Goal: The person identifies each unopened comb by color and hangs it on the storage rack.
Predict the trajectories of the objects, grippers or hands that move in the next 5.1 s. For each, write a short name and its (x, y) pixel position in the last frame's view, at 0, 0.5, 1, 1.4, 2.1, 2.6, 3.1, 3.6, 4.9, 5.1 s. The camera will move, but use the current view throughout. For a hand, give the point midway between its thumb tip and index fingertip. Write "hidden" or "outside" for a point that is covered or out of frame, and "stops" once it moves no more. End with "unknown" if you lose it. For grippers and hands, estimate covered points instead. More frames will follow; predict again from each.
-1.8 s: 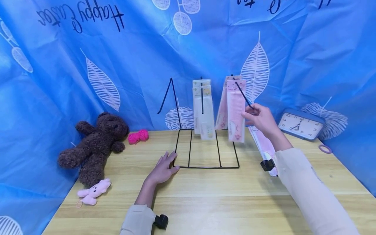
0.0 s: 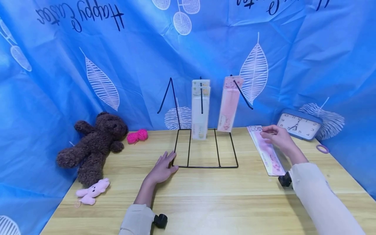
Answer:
pink comb in clear packaging: (266, 150) (266, 150) (267, 150) (267, 150) (271, 143) (271, 137) (269, 132) (270, 123) (264, 129) (262, 133)
right hand: (263, 132) (268, 136) (267, 143) (270, 143) (272, 135) (273, 128) (274, 123) (277, 116) (276, 129) (274, 133)

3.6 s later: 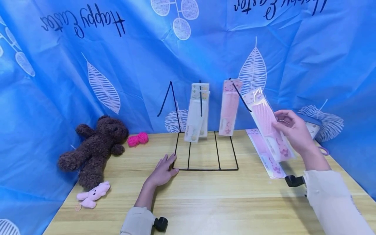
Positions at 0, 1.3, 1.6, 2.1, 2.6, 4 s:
pink comb in clear packaging: (268, 125) (262, 131) (260, 135) (259, 137) (253, 134) (237, 117)
right hand: (276, 118) (274, 131) (272, 134) (271, 136) (265, 133) (246, 115)

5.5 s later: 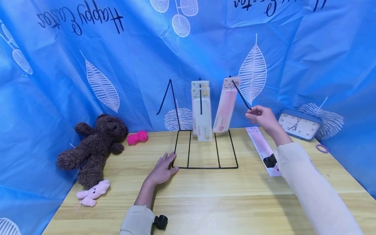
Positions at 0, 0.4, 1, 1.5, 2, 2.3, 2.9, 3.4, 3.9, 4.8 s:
pink comb in clear packaging: (264, 149) (264, 149) (264, 149) (264, 151) (261, 152) (263, 151) (266, 146) (268, 138) (271, 130) (274, 120)
right hand: (248, 113) (254, 125) (262, 136) (262, 141) (260, 143) (262, 142) (265, 136) (269, 126) (274, 118) (281, 110)

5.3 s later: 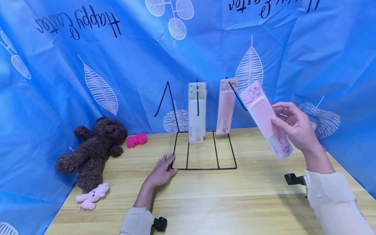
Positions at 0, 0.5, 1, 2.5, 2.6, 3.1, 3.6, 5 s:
pink comb in clear packaging: (267, 121) (261, 129) (258, 132) (228, 125) (226, 123) (218, 114) (216, 111) (214, 107)
right hand: (275, 113) (272, 125) (269, 129) (238, 127) (236, 125) (227, 118) (225, 114) (224, 108)

